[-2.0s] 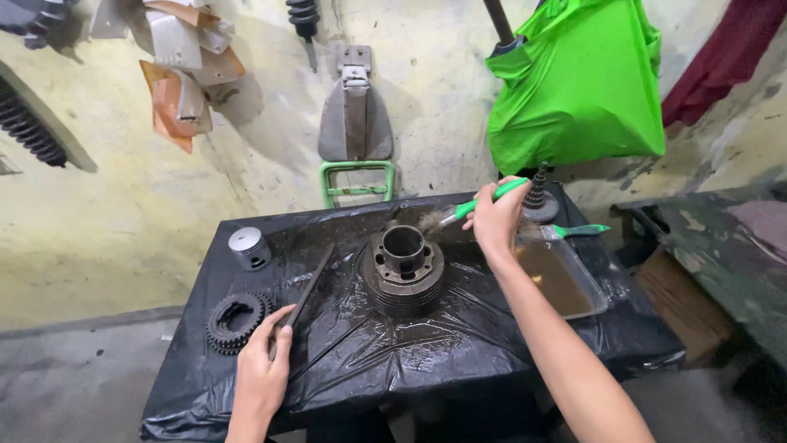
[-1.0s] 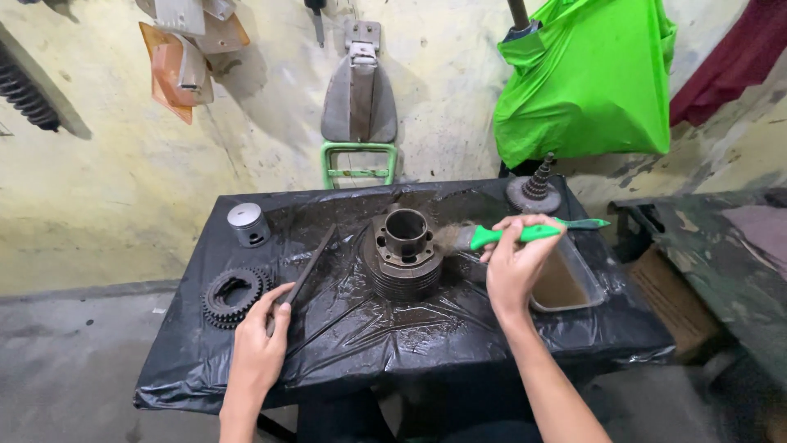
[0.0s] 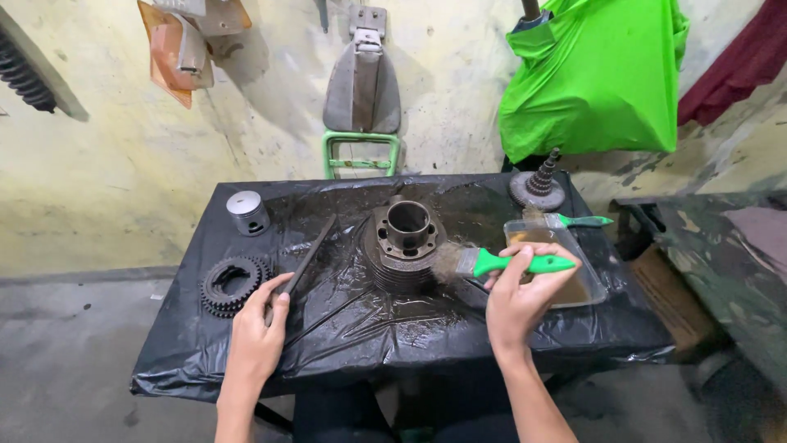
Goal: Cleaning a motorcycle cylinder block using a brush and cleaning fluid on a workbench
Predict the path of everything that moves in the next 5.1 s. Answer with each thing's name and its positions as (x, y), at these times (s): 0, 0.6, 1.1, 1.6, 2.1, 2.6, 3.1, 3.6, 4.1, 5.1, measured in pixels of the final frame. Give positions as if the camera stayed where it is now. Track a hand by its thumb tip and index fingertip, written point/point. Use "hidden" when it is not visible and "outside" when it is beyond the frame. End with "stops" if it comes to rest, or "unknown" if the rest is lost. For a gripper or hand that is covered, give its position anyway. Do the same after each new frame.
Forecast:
green-handled paintbrush: (499, 263) (456, 272) (428, 266) (489, 263) (501, 241) (460, 202) (480, 268) (380, 311) (408, 299) (447, 289)
right hand: (528, 247)/(537, 256) (483, 257)/(494, 262) (450, 254)/(463, 258) (521, 250)/(532, 259) (535, 225)/(541, 231) (468, 207)/(474, 205) (490, 286)/(496, 289) (370, 344)/(372, 344) (404, 326)/(410, 326) (443, 311)/(452, 314)

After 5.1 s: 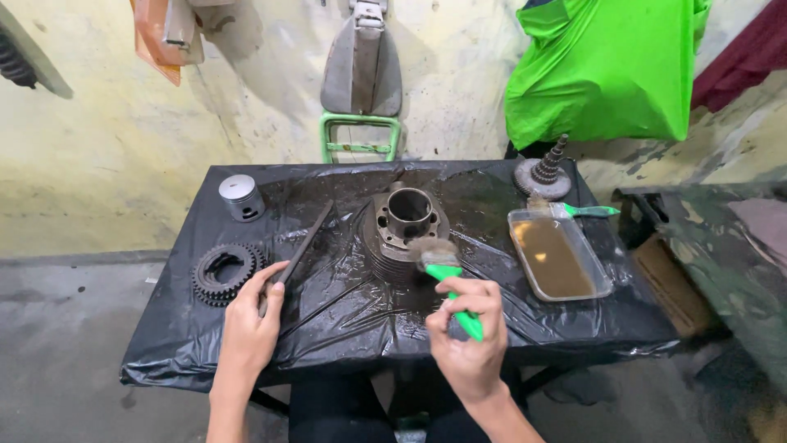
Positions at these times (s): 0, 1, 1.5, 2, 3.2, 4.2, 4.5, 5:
green-handled paintbrush: (449, 283) (443, 286) (476, 242) (485, 286) (487, 258) (479, 232) (482, 248) (435, 303)
right hand: (444, 305)/(453, 309) (442, 307)/(453, 316) (480, 256)/(491, 260) (499, 303)/(510, 306) (500, 273)/(507, 273) (500, 237)/(498, 233) (495, 263)/(492, 264) (448, 332)/(433, 337)

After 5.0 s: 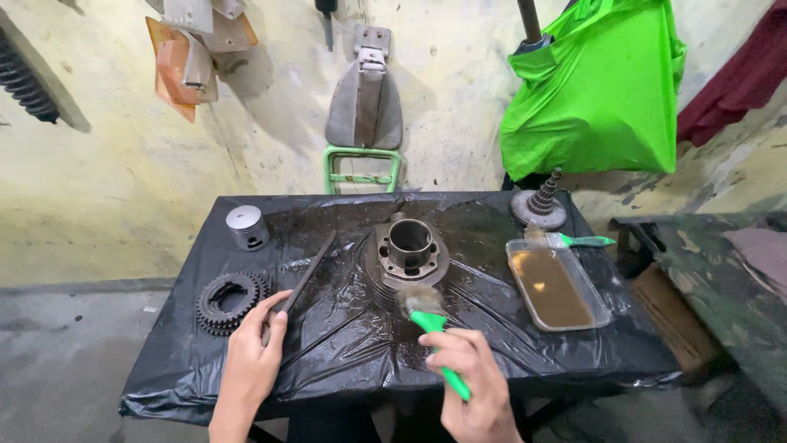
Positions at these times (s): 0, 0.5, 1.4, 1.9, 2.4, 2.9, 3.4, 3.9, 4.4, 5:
green-handled paintbrush: (434, 331) (375, 304) (374, 306) (420, 319) (390, 306) (475, 301) (383, 299) (441, 318) (421, 301) (430, 308)
right hand: (447, 360)/(432, 365) (387, 327)/(372, 333) (396, 340)/(373, 343) (443, 348)/(430, 359) (422, 343)/(398, 341) (496, 324)/(493, 331) (403, 328)/(386, 332) (463, 348)/(448, 354) (439, 298)/(450, 298) (453, 299)/(465, 305)

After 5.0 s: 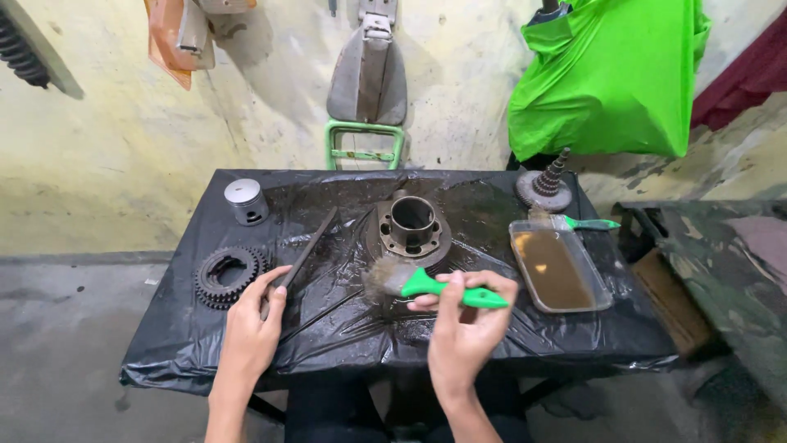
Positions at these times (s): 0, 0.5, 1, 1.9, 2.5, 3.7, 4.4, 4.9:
green-handled paintbrush: (433, 287) (502, 277) (459, 278) (486, 272) (416, 280) (492, 275) (466, 302) (504, 276)
right hand: (456, 278)/(469, 285) (537, 269)/(551, 273) (494, 271)/(507, 275) (522, 263)/(532, 272) (432, 280)/(447, 285) (522, 272)/(533, 280) (493, 313)/(489, 310) (524, 284)/(523, 283)

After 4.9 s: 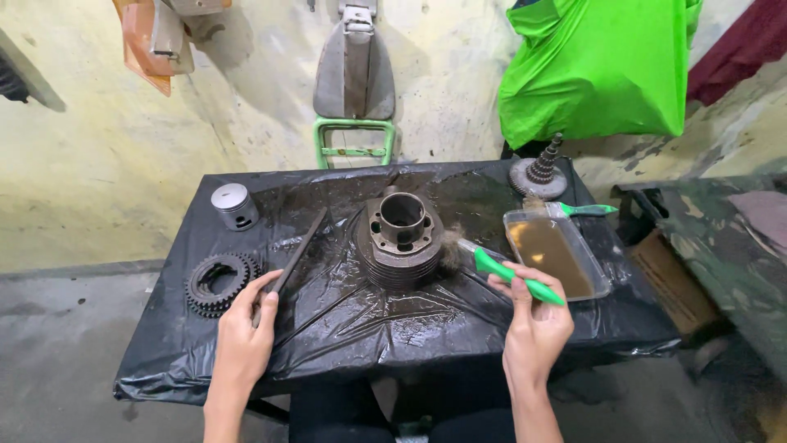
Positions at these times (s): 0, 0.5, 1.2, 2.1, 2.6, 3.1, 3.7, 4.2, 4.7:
green-handled paintbrush: (498, 268) (457, 204) (488, 298) (474, 304) (488, 254) (475, 274) (391, 301) (469, 248) (433, 303)
right hand: (519, 275)/(518, 274) (468, 202)/(469, 199) (510, 307)/(510, 305) (494, 315)/(489, 312) (510, 260)/(507, 259) (491, 293)/(484, 302) (418, 329)/(393, 335) (489, 268)/(470, 271) (449, 333)/(427, 337)

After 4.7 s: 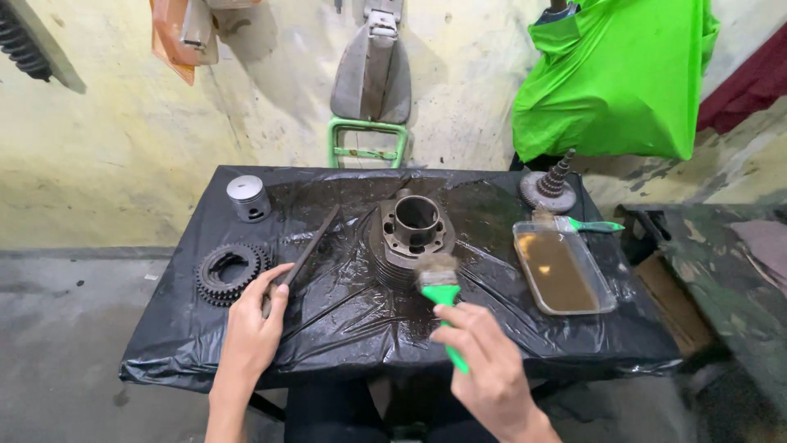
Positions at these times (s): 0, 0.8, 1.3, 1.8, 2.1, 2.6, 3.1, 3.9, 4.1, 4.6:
green-handled paintbrush: (444, 304) (512, 264) (451, 302) (467, 294) (508, 271) (398, 307) (363, 254) (369, 176) (369, 201) (363, 195)
right hand: (458, 334)/(436, 337) (537, 265)/(543, 264) (459, 325)/(452, 329) (488, 301)/(491, 300) (530, 278)/(532, 279) (394, 326)/(397, 319) (354, 255)/(354, 252) (357, 166)/(362, 162) (357, 192)/(364, 184) (352, 185)/(358, 180)

